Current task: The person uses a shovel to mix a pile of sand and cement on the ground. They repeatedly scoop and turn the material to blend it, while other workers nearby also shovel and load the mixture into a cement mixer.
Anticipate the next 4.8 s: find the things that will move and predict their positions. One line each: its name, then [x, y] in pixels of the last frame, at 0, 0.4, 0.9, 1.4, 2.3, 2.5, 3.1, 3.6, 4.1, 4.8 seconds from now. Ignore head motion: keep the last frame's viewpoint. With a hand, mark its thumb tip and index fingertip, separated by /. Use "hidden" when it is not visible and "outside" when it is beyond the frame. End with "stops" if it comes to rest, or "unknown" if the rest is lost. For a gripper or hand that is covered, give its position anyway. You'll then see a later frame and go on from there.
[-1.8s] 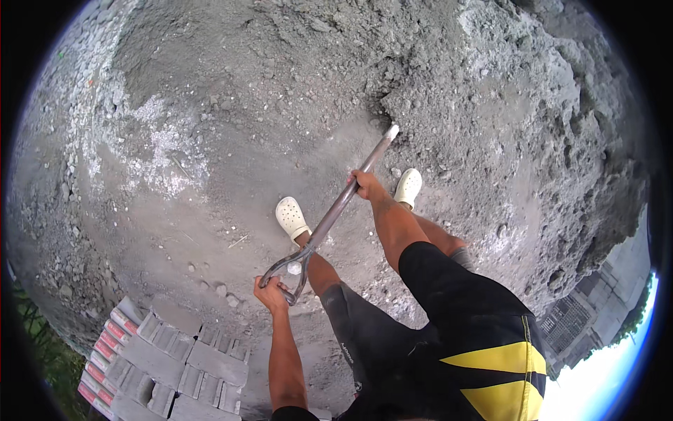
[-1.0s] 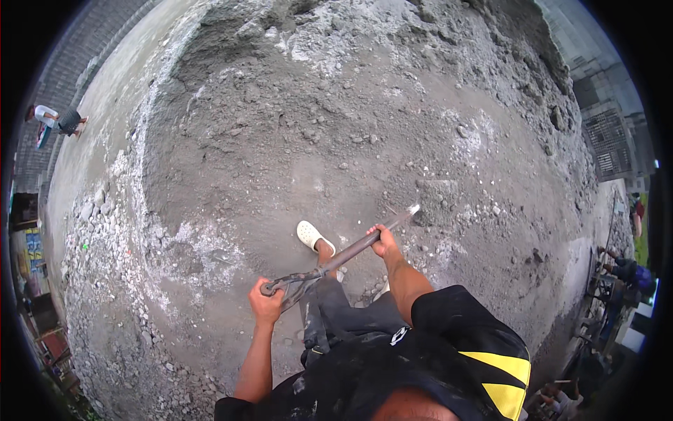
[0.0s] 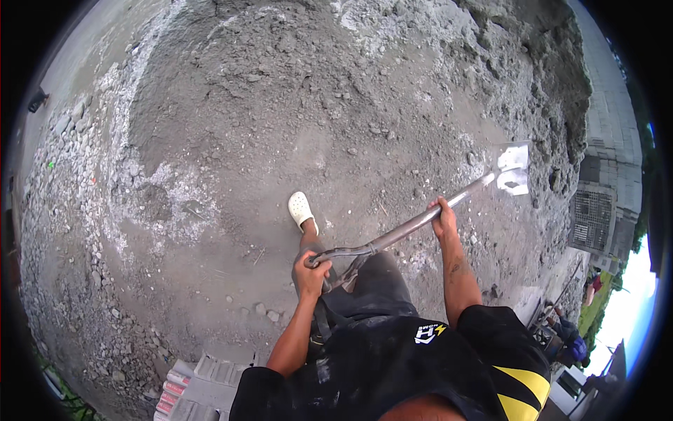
metal D-handle shovel: [421, 221] [299, 224] [348, 153] [377, 164] [453, 326] [443, 300] [271, 125] [264, 56] [268, 75] [257, 111]
left hand: [328, 264]/[322, 262] [247, 329]/[243, 329] [313, 199]/[310, 200] [308, 203]/[304, 204] [464, 339]/[469, 334] [424, 322]/[432, 312] [243, 189]/[235, 191] [259, 76]/[255, 73] [262, 100]/[248, 107] [212, 185]/[210, 187]
right hand: [439, 201]/[437, 204] [286, 234]/[288, 236] [352, 136]/[352, 138] [394, 144]/[392, 147] [456, 319]/[452, 321] [450, 277]/[448, 281] [270, 142]/[279, 141] [261, 71]/[266, 81] [289, 114]/[284, 101] [288, 96]/[307, 102]

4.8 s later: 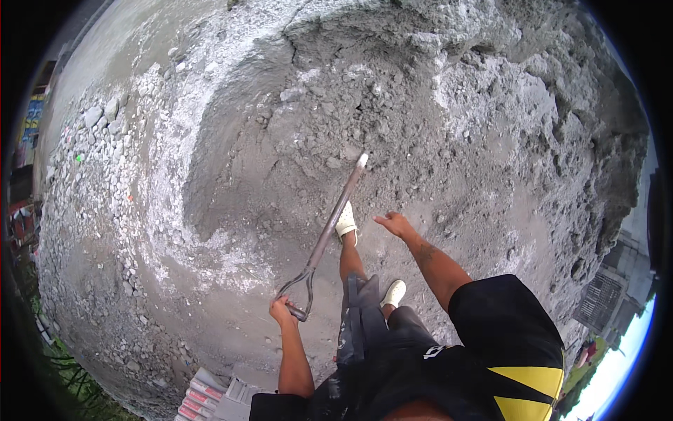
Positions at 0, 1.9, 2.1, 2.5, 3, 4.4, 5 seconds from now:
metal D-handle shovel: [334, 218] [450, 410] [402, 369] [326, 359] [305, 335] [308, 237] [291, 240]
left hand: [285, 297]/[282, 298] outside outside/[347, 414] outside/[294, 420] [296, 347]/[288, 338] [276, 311]/[274, 313] [242, 324]/[238, 327]
right hand: [374, 219]/[388, 217] [468, 393]/[464, 394] [407, 328]/[405, 328] [317, 314]/[319, 309] [297, 375]/[307, 354] [326, 214]/[343, 211] [290, 226]/[290, 228]

